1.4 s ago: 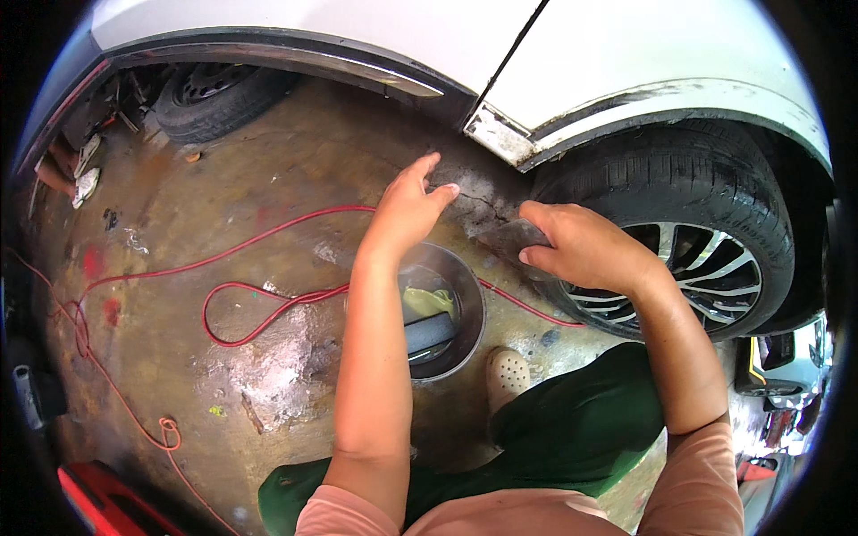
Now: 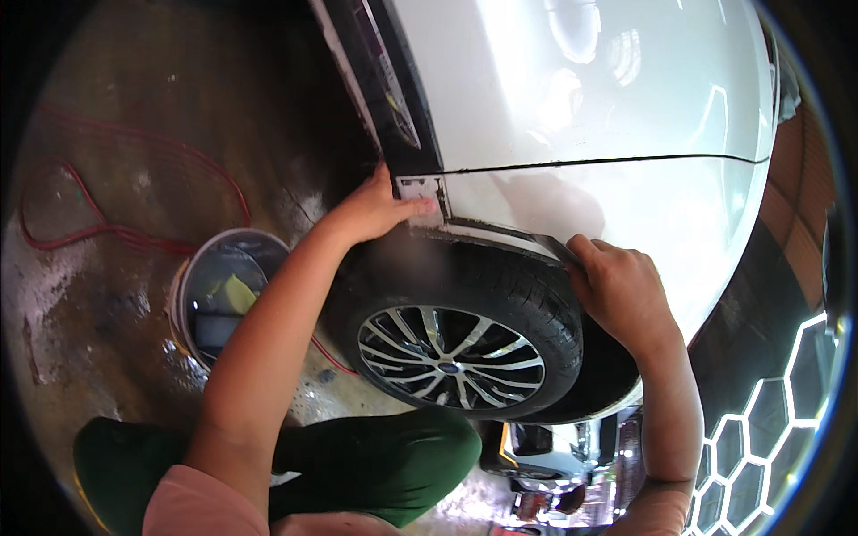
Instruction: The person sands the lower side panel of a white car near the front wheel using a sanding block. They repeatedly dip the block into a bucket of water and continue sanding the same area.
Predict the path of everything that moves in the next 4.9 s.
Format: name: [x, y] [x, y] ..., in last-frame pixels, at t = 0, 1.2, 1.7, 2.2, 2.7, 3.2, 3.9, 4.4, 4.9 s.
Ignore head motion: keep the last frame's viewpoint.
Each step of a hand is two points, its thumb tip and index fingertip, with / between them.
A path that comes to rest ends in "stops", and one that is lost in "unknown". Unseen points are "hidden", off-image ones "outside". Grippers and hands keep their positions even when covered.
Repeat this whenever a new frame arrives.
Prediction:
flat metal scraper: [563, 255] [544, 245] [534, 241] [539, 240] [534, 236] [528, 236] [515, 228] [530, 233] [506, 229]
left hand: [436, 205]/[392, 159] [432, 201]/[410, 176] stops
right hand: [579, 265]/[584, 256] [570, 256]/[562, 245] [563, 247]/[553, 238] [568, 248]/[552, 235] [556, 241]/[544, 229] [545, 238]/[540, 230] [540, 233]/[530, 224] [556, 237]/[546, 227] [532, 228]/[518, 219]

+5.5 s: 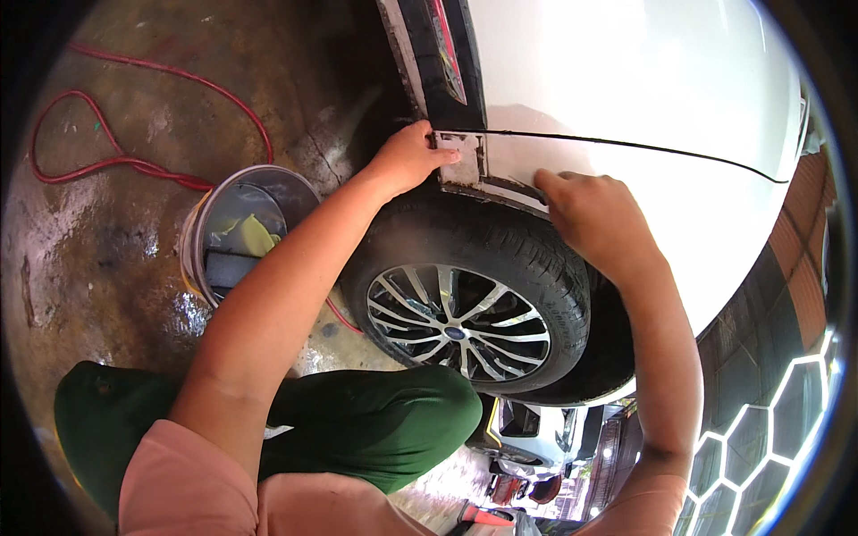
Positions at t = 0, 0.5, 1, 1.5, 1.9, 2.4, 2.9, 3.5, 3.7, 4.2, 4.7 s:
flat metal scraper: [536, 194] [553, 207] [519, 185] [516, 188] [508, 180] [478, 296] [468, 296] [544, 231] [548, 215] [558, 206] [524, 193]
left hand: [455, 158]/[442, 146] [458, 157]/[441, 146] [447, 158]/[444, 146] [432, 152]/[444, 147] [418, 152]/[423, 133] [490, 212]/[478, 181] [502, 202]/[497, 190] [329, 140]/[324, 131] [397, 152]/[392, 135] [463, 149]/[443, 144] [434, 156]/[439, 140]
right hand: [564, 204]/[553, 192] [571, 209]/[564, 199] [542, 193]/[531, 176] [546, 197]/[534, 183] [521, 203]/[522, 190] [476, 309]/[481, 305] [470, 309]/[478, 302] [545, 253]/[558, 246] [567, 239]/[570, 226] [579, 220]/[580, 211] [550, 204]/[543, 192]

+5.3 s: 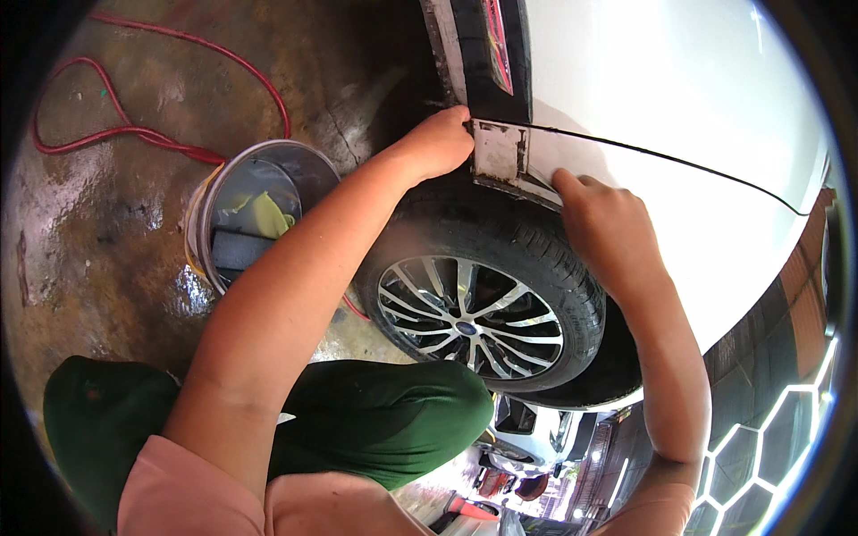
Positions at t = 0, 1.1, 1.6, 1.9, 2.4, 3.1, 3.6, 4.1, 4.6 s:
flat metal scraper: [548, 189] [548, 189] [531, 179] [529, 180] [540, 187] [529, 184] [461, 271] [441, 284] [447, 293]
left hand: [469, 143]/[479, 129] [468, 142]/[479, 131] [466, 140]/[477, 130] [467, 144]/[479, 134] [466, 133]/[481, 129] [450, 151]/[468, 122] [483, 162]/[472, 152] [506, 188]/[488, 175] [422, 118]/[408, 122]
right hand: [580, 202]/[570, 191] [573, 211]/[569, 198] [563, 198]/[555, 185] [559, 200]/[550, 186] [564, 205]/[553, 190] [547, 200]/[543, 188] [469, 287]/[474, 268] [448, 301]/[447, 280] [455, 306]/[454, 286]

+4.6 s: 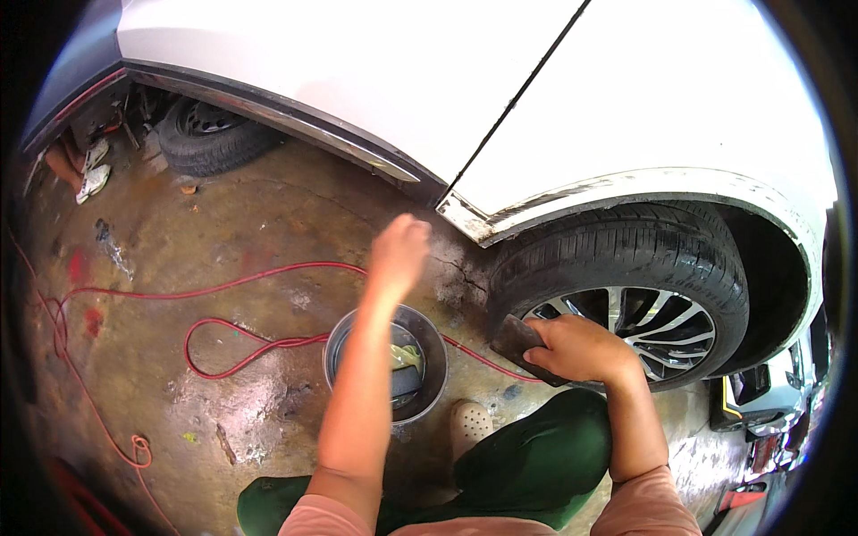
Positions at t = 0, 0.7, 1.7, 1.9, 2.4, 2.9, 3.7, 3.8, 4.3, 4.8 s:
flat metal scraper: [523, 347] [499, 353] [511, 355] [514, 350] [530, 255] [546, 269] [599, 243] [583, 250] [571, 250] [551, 258]
left hand: [421, 230]/[419, 237] [388, 277]/[376, 259] [407, 332]/[402, 327] [446, 253]/[442, 246] [511, 247]/[508, 260] [516, 256]/[507, 263] [413, 177]/[377, 168] [414, 179]/[375, 171] [409, 175]/[398, 168] [409, 173]/[393, 166]
right hand: [532, 356]/[533, 336] [512, 364]/[508, 340] [522, 367]/[524, 345] [523, 363]/[526, 341] [534, 268]/[543, 249] [531, 281]/[544, 255] [602, 232]/[596, 226] [586, 241]/[581, 235] [574, 242]/[564, 237] [557, 250]/[557, 237]

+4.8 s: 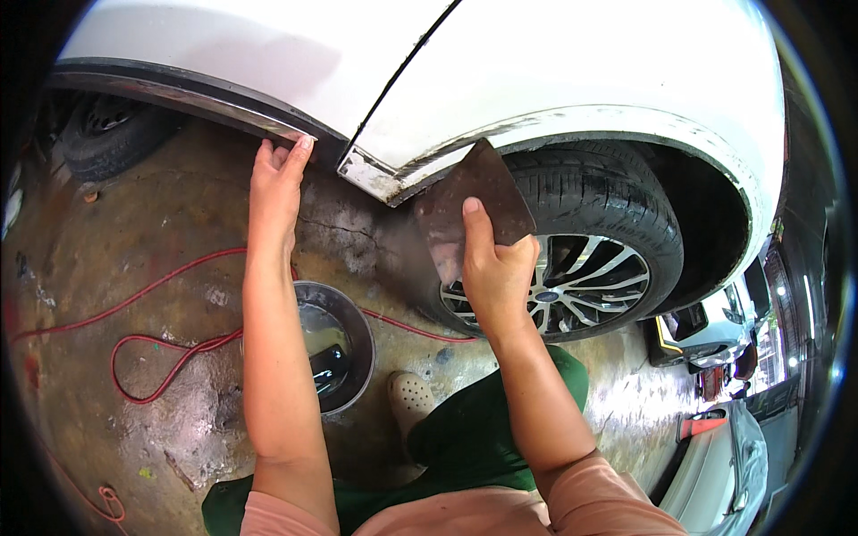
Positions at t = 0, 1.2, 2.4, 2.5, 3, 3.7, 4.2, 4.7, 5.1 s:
flat metal scraper: [472, 209] [481, 198] [468, 202] [452, 212] [444, 217] [448, 212] [439, 214] [428, 219] [437, 213]
left hand: [307, 134]/[291, 130] [306, 138]/[270, 142] [314, 133]/[278, 138] [315, 132]/[279, 137] [311, 133]/[296, 131] [313, 131]/[285, 133] [315, 132]/[279, 136] stops
right hand: [479, 200]/[477, 186] [478, 192]/[476, 184] [467, 195]/[467, 191] [461, 199]/[462, 195] [452, 201]/[452, 203] [446, 203]/[451, 201] [437, 205]/[442, 206] [430, 210]/[435, 214] [432, 206]/[435, 208]

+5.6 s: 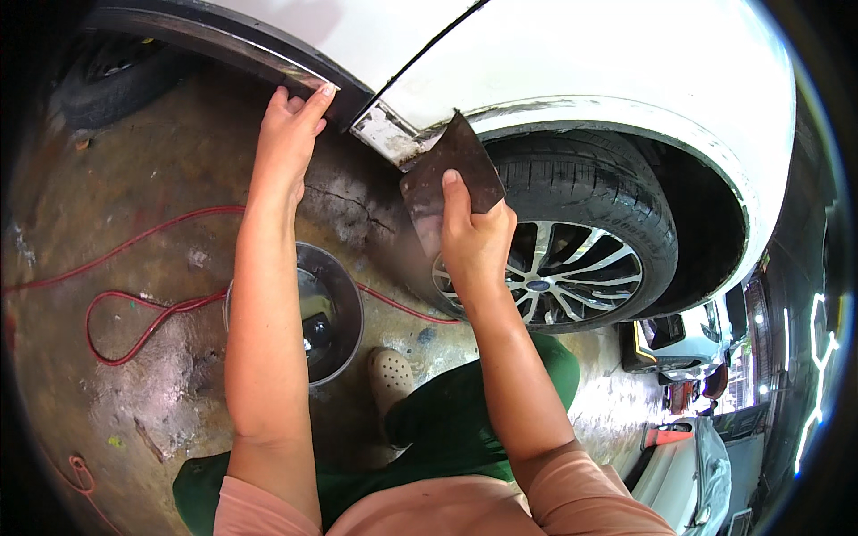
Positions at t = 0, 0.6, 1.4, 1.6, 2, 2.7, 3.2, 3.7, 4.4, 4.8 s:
flat metal scraper: [450, 181] [436, 193] [435, 191] [427, 200] [396, 215] [372, 226] [369, 241] [364, 304] [378, 314] [386, 315]
left hand: [338, 82]/[291, 90] [340, 82]/[301, 83] [340, 83]/[292, 90] [345, 81]/[298, 86] [276, 112]/[310, 129] [341, 220]/[336, 160] [316, 190]/[311, 161] [271, 183]/[250, 170] [309, 131]/[270, 72] [331, 208]/[325, 185]
right hand: [447, 180]/[452, 186] [434, 187]/[441, 191] [441, 181]/[444, 183] [431, 194]/[435, 194] [385, 219]/[382, 210] [364, 226]/[350, 214] [357, 251]/[341, 243] [366, 316]/[359, 306] [382, 320]/[377, 310] [389, 323]/[385, 316]

